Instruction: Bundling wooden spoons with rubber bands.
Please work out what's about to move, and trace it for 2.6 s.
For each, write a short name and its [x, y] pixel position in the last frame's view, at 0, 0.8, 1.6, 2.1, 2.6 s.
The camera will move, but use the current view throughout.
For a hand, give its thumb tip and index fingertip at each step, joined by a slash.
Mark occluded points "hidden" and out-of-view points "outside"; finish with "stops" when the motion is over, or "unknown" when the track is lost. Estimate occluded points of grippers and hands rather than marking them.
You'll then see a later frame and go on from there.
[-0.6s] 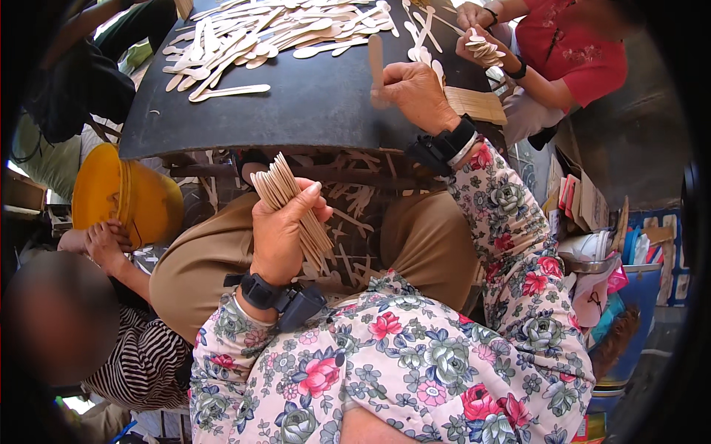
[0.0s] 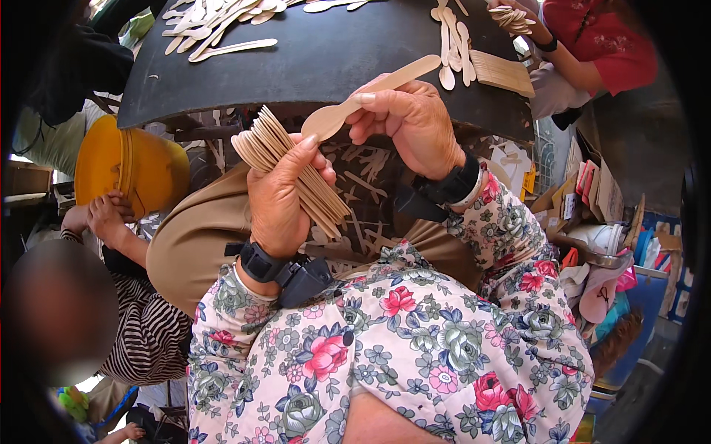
bundle of wooden spoons: [292, 172] [286, 165] [292, 160] [285, 162] [259, 164]
wooden spoon: [370, 95] [313, 136] hidden hidden hidden
left hand: [309, 140]/[311, 138] [311, 133]/[309, 115] [309, 133]/[313, 130] [293, 137]/[306, 134] [260, 132]/[272, 133]
right hand: [368, 94]/[353, 98] [362, 156]/[366, 161] [328, 201]/[317, 196] [327, 215]/[322, 212] [287, 49]/[287, 44]

